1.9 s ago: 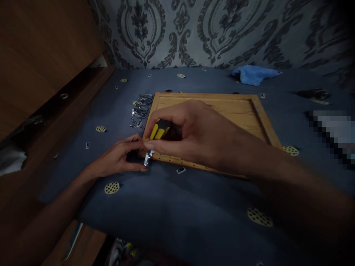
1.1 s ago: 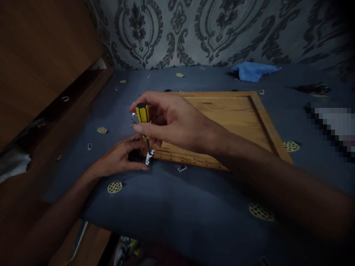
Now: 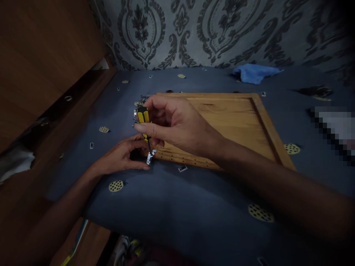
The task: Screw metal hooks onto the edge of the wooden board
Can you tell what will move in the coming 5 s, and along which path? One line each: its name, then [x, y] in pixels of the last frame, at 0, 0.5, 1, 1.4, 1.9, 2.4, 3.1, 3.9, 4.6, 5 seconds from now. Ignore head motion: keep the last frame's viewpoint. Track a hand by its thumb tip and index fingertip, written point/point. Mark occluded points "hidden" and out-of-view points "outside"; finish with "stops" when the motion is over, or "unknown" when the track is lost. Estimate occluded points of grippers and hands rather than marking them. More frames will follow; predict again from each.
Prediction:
yellow and black screwdriver: [145, 126] [151, 113] [150, 116] [148, 120] [148, 123] [146, 127] [153, 120] [152, 122] [153, 127] [148, 128]
right hand: [132, 128]/[144, 123] [134, 112]/[153, 118] [134, 112]/[153, 122] [133, 120]/[151, 126] [134, 125]/[150, 127] [135, 130]/[153, 132] [139, 118]/[158, 125] [138, 122]/[159, 127] [134, 128]/[154, 128] [135, 127]/[153, 133]

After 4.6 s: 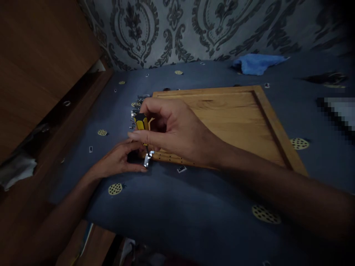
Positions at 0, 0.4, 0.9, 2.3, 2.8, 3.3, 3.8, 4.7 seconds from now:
yellow and black screwdriver: [144, 131] [138, 131] [144, 123] [141, 131] [138, 133] [140, 130] [146, 120] [141, 131]
right hand: [123, 133]/[144, 132] [124, 131]/[143, 136] [128, 122]/[152, 127] [127, 131]/[149, 134] [128, 139]/[149, 145] [132, 136]/[139, 137] [127, 123]/[153, 129] [126, 135]/[151, 134]

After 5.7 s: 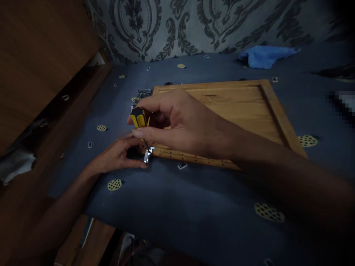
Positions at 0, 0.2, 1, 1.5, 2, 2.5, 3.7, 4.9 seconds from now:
yellow and black screwdriver: [142, 126] [142, 126] [145, 119] [142, 124] [141, 124] [152, 108] [143, 122] [145, 119]
right hand: [128, 131]/[142, 134] [125, 127]/[156, 130] [126, 118]/[155, 124] [127, 128]/[138, 128] [124, 124]/[150, 129] [116, 108]/[161, 117] [124, 125]/[142, 124] [125, 119]/[150, 120]

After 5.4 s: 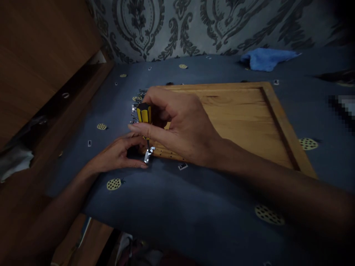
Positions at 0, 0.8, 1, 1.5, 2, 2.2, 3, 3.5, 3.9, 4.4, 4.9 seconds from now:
yellow and black screwdriver: [145, 122] [142, 127] [142, 127] [142, 124] [145, 121] [144, 124] [142, 129] [145, 130] [142, 134] [147, 114] [145, 126]
right hand: [122, 122]/[146, 123] [127, 130]/[143, 128] [131, 132]/[141, 135] [121, 121]/[148, 128] [127, 120]/[155, 127] [126, 121]/[155, 127] [128, 137]/[151, 137] [126, 136]/[138, 134] [125, 143]/[148, 142] [125, 116]/[153, 125] [129, 127]/[158, 131]

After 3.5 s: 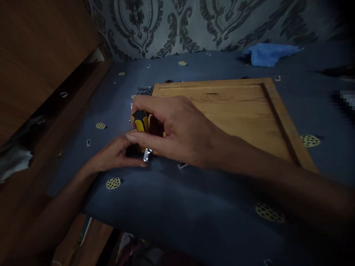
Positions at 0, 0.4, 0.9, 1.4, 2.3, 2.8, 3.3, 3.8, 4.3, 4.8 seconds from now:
yellow and black screwdriver: [143, 128] [140, 132] [144, 111] [143, 124] [141, 130] [142, 126] [144, 119] [144, 121] [143, 125] [146, 124]
right hand: [123, 134]/[136, 132] [123, 142]/[146, 140] [122, 114]/[150, 123] [127, 125]/[156, 129] [122, 138]/[149, 136] [117, 128]/[134, 123] [124, 120]/[133, 116] [124, 124]/[146, 128] [124, 127]/[139, 125] [130, 132]/[146, 136]

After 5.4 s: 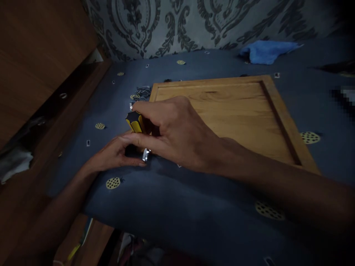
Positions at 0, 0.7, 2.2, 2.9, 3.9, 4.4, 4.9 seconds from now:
yellow and black screwdriver: [138, 129] [142, 122] [138, 128] [137, 131] [136, 135] [139, 111] [139, 121]
left hand: [148, 164]/[146, 146] [148, 165]/[147, 149] [149, 166]/[148, 149] [148, 164]/[147, 150] [150, 163]/[143, 157] [148, 166]/[149, 150] [149, 166]/[147, 151]
right hand: [115, 133]/[145, 136] [122, 121]/[152, 130] [118, 131]/[140, 131] [123, 135]/[143, 142] [116, 138]/[145, 144] [114, 115]/[150, 122] [120, 120]/[149, 128]

